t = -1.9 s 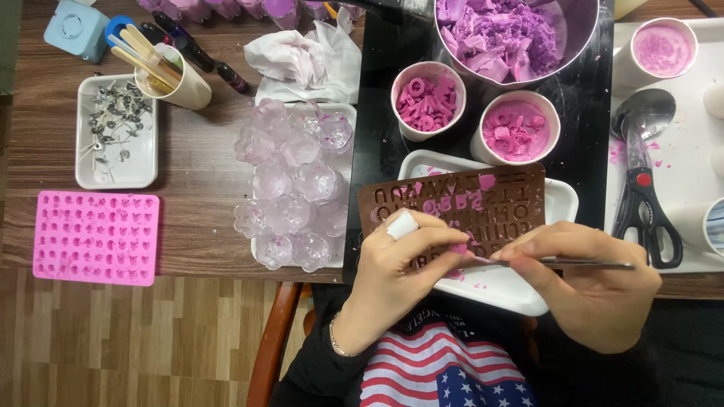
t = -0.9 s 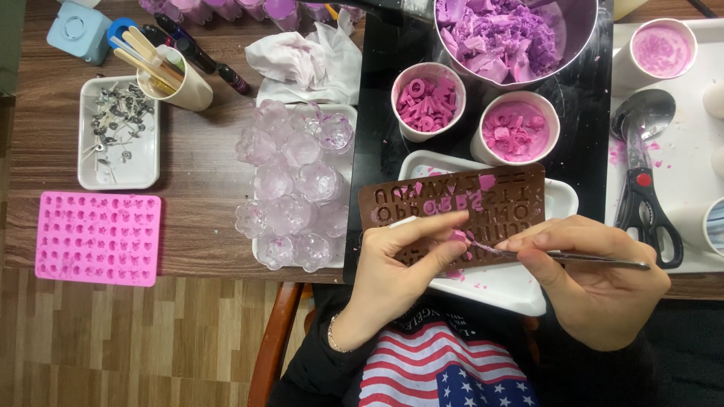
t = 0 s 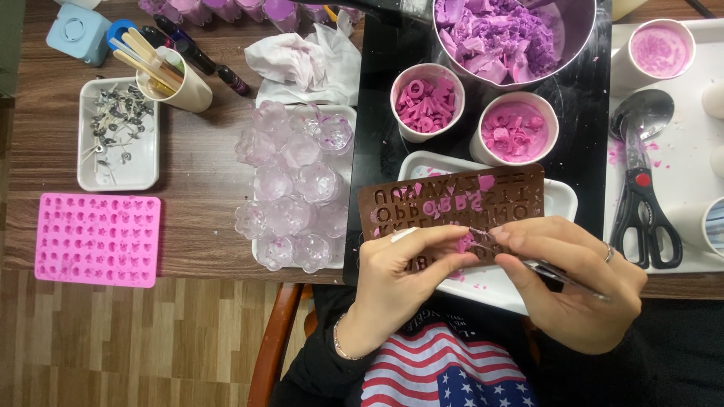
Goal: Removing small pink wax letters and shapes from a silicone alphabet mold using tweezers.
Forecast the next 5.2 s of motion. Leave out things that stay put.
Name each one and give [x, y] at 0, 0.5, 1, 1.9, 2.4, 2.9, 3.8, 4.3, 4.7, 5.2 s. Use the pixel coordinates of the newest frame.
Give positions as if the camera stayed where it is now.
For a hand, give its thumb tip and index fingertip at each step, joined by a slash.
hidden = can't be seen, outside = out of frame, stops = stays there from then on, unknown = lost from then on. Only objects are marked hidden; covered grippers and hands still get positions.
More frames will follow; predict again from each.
metal tweezers: [541, 267] [525, 270] [522, 272] [521, 271] [537, 248] [546, 254] [552, 262] [557, 260] [561, 263] [567, 244]
small pink wax letter: [465, 242] [463, 237] [463, 235] [464, 235] [463, 234] [461, 237] [465, 248] [464, 249] [462, 252] [444, 213]
left hand: [467, 258]/[463, 226] [468, 250]/[457, 222] [467, 246]/[457, 218] [465, 246]/[453, 222] [464, 242]/[452, 222] [469, 250]/[452, 222] [469, 264]/[461, 234] [468, 265]/[462, 233] [464, 264]/[458, 235] [441, 226]/[440, 200]
right hand: [497, 251]/[520, 232] [483, 249]/[505, 231] [479, 248]/[504, 233] [478, 247]/[504, 231] [502, 241]/[532, 215] [508, 244]/[541, 214] [513, 259]/[548, 221] [521, 250]/[558, 217] [526, 254]/[567, 221] [526, 233]/[565, 202]

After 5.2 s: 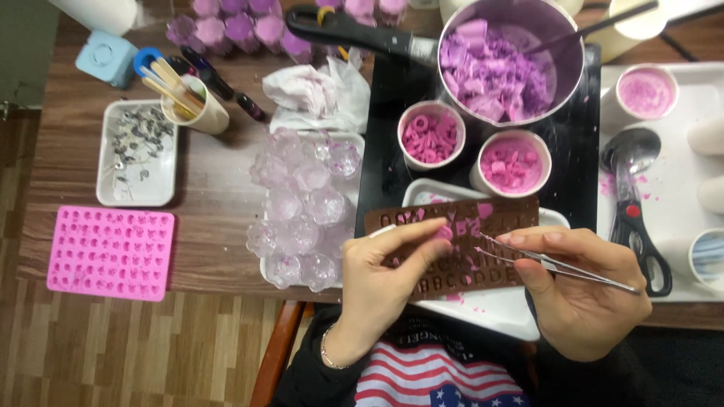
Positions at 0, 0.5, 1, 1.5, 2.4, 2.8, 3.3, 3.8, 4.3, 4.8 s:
metal tweezers: [558, 266] [546, 234] [547, 235] [508, 243] [517, 238] [511, 248] [510, 269] [509, 274] [510, 272] [514, 259]
small pink wax letter: [445, 232] [426, 153] hidden hidden hidden hidden hidden hidden hidden hidden
small pink wax letter: [441, 226] [441, 226] [441, 226] [441, 226] [441, 226] [441, 226] [441, 226] [441, 226] [441, 226] [469, 234]
left hand: [441, 244]/[441, 220] [425, 157]/[418, 154] [410, 180]/[402, 165] [432, 241]/[424, 195] [439, 253]/[414, 200] [433, 248]/[415, 209] [434, 249]/[414, 212] [443, 256]/[429, 216] [448, 259]/[437, 216] [448, 260]/[438, 217]
right hand: [521, 254]/[556, 227] [513, 230]/[539, 200] [515, 234]/[537, 204] [482, 248]/[489, 222] [487, 243]/[495, 219] [493, 245]/[489, 225] [484, 258]/[478, 244] [460, 262]/[463, 232] [461, 261]/[464, 230] [475, 258]/[470, 230]

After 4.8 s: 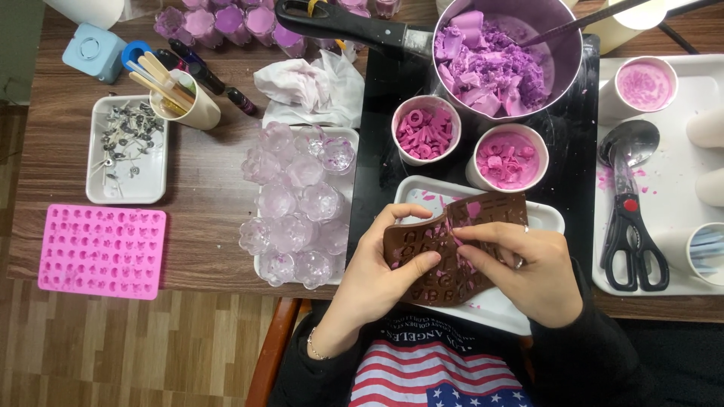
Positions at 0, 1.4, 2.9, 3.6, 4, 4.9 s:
metal tweezers: [506, 256] [514, 249] [515, 245] [504, 245] [518, 221] [479, 151]
small pink wax letter: [455, 235] [456, 235] [423, 239] [421, 245] [431, 220] [404, 101]
left hand: [439, 258]/[429, 215] [422, 249]/[400, 205] [436, 253]/[433, 225] [442, 255]/[438, 232] [440, 260]/[435, 239] [422, 231]/[414, 209]
right hand: [467, 255]/[462, 227] [475, 237]/[475, 215] [474, 247]/[473, 228] [457, 249]/[453, 236] [473, 228]/[473, 220] [452, 150]/[451, 133]

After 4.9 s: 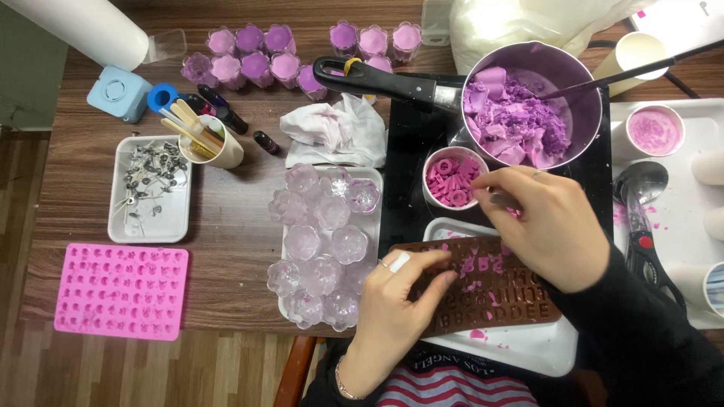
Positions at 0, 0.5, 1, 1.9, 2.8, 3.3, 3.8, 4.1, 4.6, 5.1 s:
metal tweezers: [507, 201] [542, 282] [532, 286] [516, 292] hidden hidden hidden hidden hidden hidden
small pink wax letter: [469, 265] [469, 265] [469, 265] [469, 265] [469, 265] [469, 265] [477, 280] [480, 289] [497, 290] [494, 305]
left hand: [452, 276]/[444, 255] [456, 270]/[447, 229] [462, 269]/[458, 247] [468, 261]/[455, 232] [463, 259]/[446, 230] [464, 261]/[447, 232] [463, 260]/[446, 229] [460, 256]/[442, 226] [467, 263]/[461, 239] [491, 313]/[493, 290]
right hand: [480, 199]/[478, 182] [505, 281]/[502, 260] [481, 283]/[480, 258] [481, 287]/[481, 263] [481, 289]/[481, 276] [481, 289]/[483, 281] [481, 291]/[485, 282] [481, 295]/[483, 287] [503, 293]/[506, 289] [494, 304]/[508, 298]

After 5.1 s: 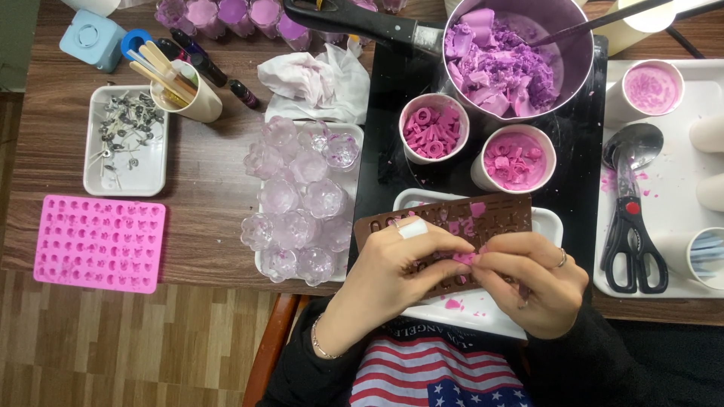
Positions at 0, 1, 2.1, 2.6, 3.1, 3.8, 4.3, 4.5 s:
metal tweezers: hidden [524, 247] [536, 258] [533, 252] [535, 251] [502, 245] [503, 231] [523, 203]
small pink wax letter: [464, 259] [453, 267] [457, 273] [458, 271] [452, 263] [454, 248] [462, 233] [474, 199]
left hand: [463, 270]/[466, 247] [453, 279]/[457, 256] [459, 285]/[462, 263] [460, 283]/[466, 260] [453, 273]/[456, 253] [447, 255]/[456, 225] [448, 261]/[451, 220] [435, 244]/[430, 191]
right hand: [471, 265]/[483, 258] [545, 231]/[519, 237] [553, 246]/[528, 248] [529, 246]/[515, 244] [543, 239]/[524, 240] [469, 258]/[464, 249] [472, 248]/[463, 238] [481, 217]/[476, 205]

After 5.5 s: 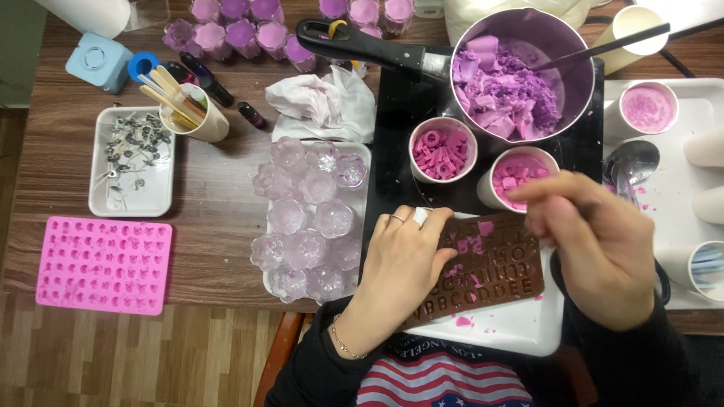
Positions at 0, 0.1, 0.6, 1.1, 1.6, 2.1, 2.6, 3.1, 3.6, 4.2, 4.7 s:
metal tweezers: [554, 232] [565, 234] [522, 263] hidden hidden hidden hidden [529, 274] [525, 269] [525, 275] [542, 273]
small pink wax letter: [463, 245] [463, 245] [463, 245] [463, 245] [463, 245] [473, 272] [472, 272] [478, 266] [470, 272] [469, 277] [457, 278]
left hand: [453, 253]/[447, 214] [454, 254]/[448, 213] [460, 253]/[453, 223] [460, 259]/[447, 218] [460, 257]/[446, 218] [459, 258]/[447, 220] [459, 256]/[448, 219] [460, 264]/[461, 227] [460, 279]/[464, 252] [461, 284]/[461, 253] [456, 287]/[456, 257]
right hand: [553, 202]/[518, 194] [574, 220]/[530, 218] [487, 268]/[488, 252] [471, 277]/[475, 244] [472, 278]/[476, 255] [476, 280]/[476, 266] [472, 277]/[477, 267] [480, 274]/[488, 254] [475, 281]/[483, 259] [473, 285]/[476, 272] [558, 255]/[506, 265]

